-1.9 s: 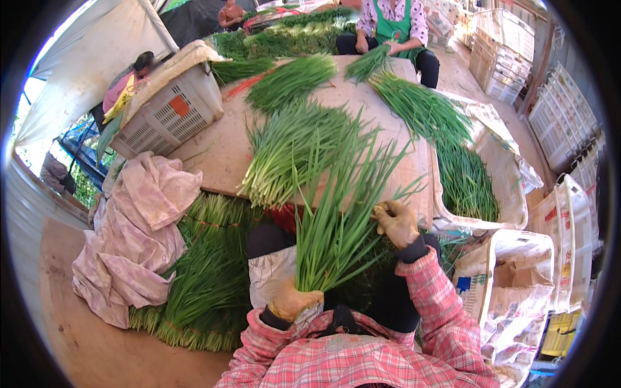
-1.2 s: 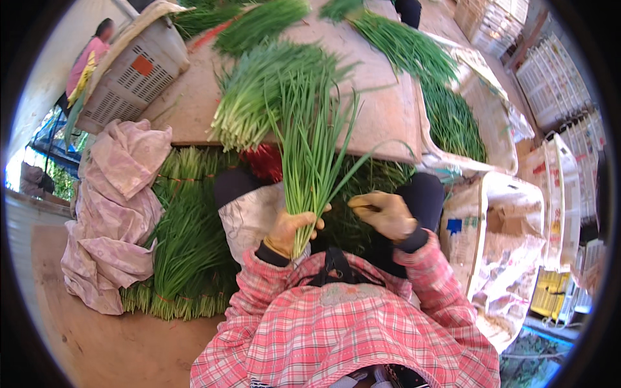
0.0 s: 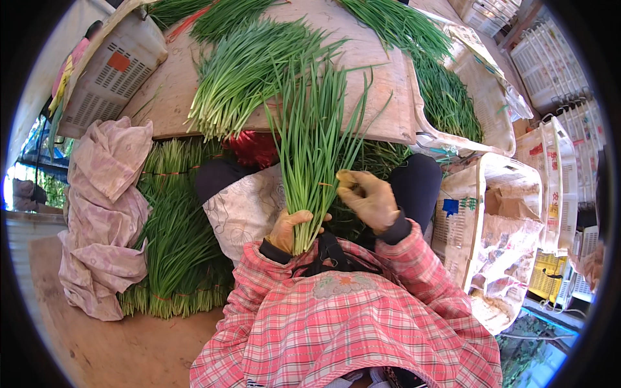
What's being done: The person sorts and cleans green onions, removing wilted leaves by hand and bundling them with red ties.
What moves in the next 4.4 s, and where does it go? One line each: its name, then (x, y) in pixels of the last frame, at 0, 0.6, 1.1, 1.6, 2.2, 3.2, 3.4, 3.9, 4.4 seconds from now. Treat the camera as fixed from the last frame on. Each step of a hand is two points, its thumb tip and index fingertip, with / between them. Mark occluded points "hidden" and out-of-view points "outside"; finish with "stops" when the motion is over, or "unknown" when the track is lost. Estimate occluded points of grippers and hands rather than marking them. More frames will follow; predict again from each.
small handful of green onions: (312, 155) (312, 157) (318, 153) (319, 156) (316, 158) (321, 157) stops
right hand: (340, 190)/(342, 178) (386, 182)/(383, 176) (328, 197)/(326, 188) (337, 202)/(334, 190) (336, 180)/(336, 180) (332, 184)/(331, 181) (319, 196)/(318, 184) (319, 194)/(318, 181) (330, 181)/(330, 179)

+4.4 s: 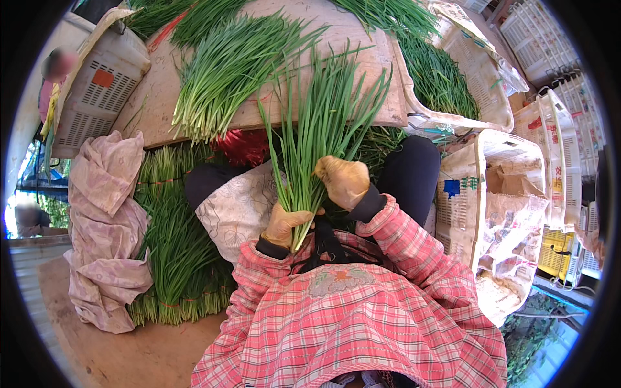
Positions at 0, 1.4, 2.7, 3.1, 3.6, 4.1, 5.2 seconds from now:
small handful of green onions: (312, 150) (296, 154) (317, 153) (310, 159) (311, 159) (322, 165) (319, 175)
left hand: (311, 215)/(311, 194) (300, 219)/(304, 212) (315, 224)/(316, 211) (307, 222)/(308, 211) (305, 225)/(308, 214) (317, 233)/(321, 209) (299, 242)/(303, 215)
right hand: (321, 173)/(320, 170) (370, 194)/(374, 192) (325, 203)/(328, 191) (331, 179)/(334, 180) (365, 172)/(371, 168) (342, 187)/(345, 188) (397, 118)/(390, 123)

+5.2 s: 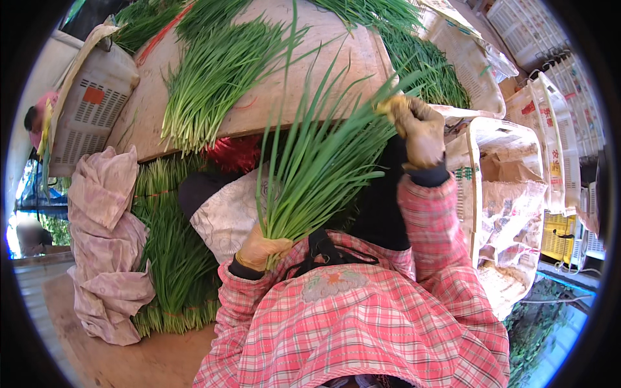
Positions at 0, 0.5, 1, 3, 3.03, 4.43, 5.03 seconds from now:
small handful of green onions: (310, 175) (292, 165) (281, 160) (277, 158) (278, 158) (342, 121) (313, 135)
left hand: (293, 243)/(297, 215) (276, 242)/(281, 212) (266, 238)/(273, 216) (259, 238)/(265, 217) (259, 238)/(265, 217) (323, 212)/(305, 173) (313, 192)/(317, 155)
right hand: (385, 113)/(378, 119) (343, 157)/(338, 141) (377, 153)/(380, 132) (378, 159)/(373, 147) (367, 169)/(362, 155) (308, 181)/(307, 174) (328, 202)/(314, 189)

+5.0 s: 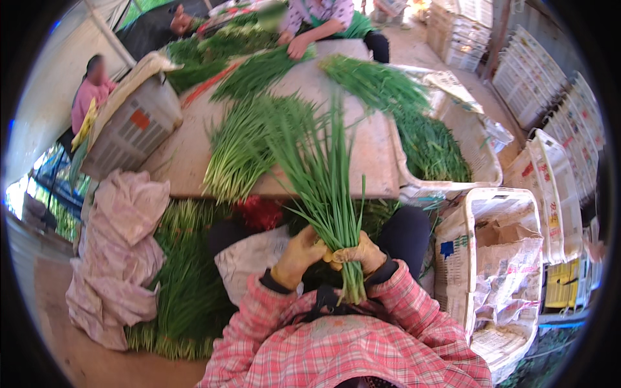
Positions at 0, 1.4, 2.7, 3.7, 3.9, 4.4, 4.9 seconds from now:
small handful of green onions: (330, 204) (295, 182) (313, 180) (332, 153) (330, 153) (336, 139) (343, 145)
left hand: (325, 248)/(331, 221) (311, 224)/(325, 206) (328, 186)/(334, 177) (255, 171)/(220, 155) (264, 181)/(225, 152) (254, 183)/(222, 153) (256, 181)/(224, 151)
right hand: (337, 256)/(326, 247) (348, 154)/(348, 154) (313, 254)/(312, 229) (323, 164)/(335, 160) (325, 169)/(348, 145) (322, 169)/(322, 156) (285, 179)/(289, 174)

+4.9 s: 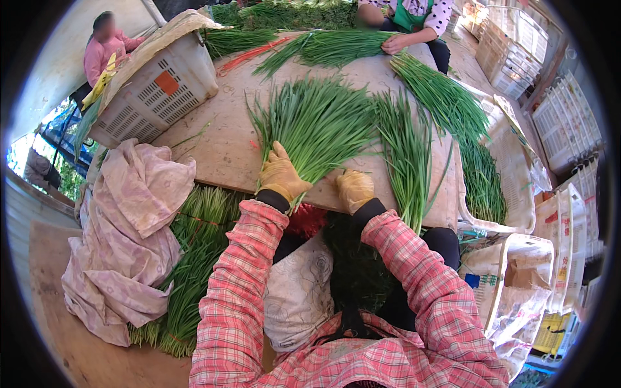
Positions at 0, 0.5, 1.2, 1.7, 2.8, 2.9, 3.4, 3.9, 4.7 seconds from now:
large bunch of green onions: (310, 136) (308, 135) (302, 142) (302, 142) (325, 150) (316, 149) (348, 149) (333, 153) (335, 152)
red tie: (255, 145) (312, 178) (316, 172) (320, 184) (301, 166) (316, 165) (302, 164) (292, 174) (296, 173)
left hand: (306, 185)/(272, 142) (303, 167)/(273, 141) (258, 150)/(256, 149) (252, 162)/(251, 165) (330, 211)/(298, 179) (315, 201)/(283, 175) (328, 199)/(314, 171) (289, 180)/(292, 175) (296, 173)/(289, 167)
right hand: (338, 187)/(342, 181) (321, 178)/(318, 179) (320, 180)/(318, 165) (331, 191)/(327, 189) (310, 174)/(307, 177) (324, 178)/(320, 178) (307, 172)/(305, 173) (297, 177)/(299, 179) (302, 179)/(307, 181)

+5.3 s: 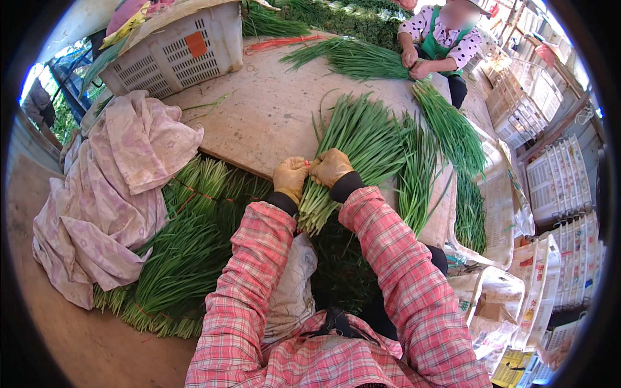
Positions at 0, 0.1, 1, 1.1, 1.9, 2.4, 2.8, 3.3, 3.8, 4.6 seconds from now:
large bunch of green onions: (347, 155) (348, 156) (350, 155) (349, 156) (353, 155) (361, 161) (366, 157) (371, 170) (373, 108) (371, 116)
red tie: (309, 163) (308, 163) hidden hidden hidden hidden hidden (344, 192) (347, 168) hidden
left hand: (309, 161)/(305, 160) (309, 161)/(305, 160) (309, 166)/(315, 162) (309, 166)/(314, 162) (304, 168)/(304, 164) (311, 168)/(314, 165) (340, 206)/(321, 166) (353, 206)/(346, 185) (367, 176)/(346, 133) (356, 183)/(346, 176)
right hand: (312, 169)/(315, 170) (313, 169)/(317, 170) (315, 168)/(319, 170) (314, 168)/(318, 170) (313, 168)/(314, 154) (314, 173)/(314, 173) (345, 188)/(340, 182) (367, 207)/(363, 206) (378, 177)/(375, 175) (371, 185)/(367, 179)

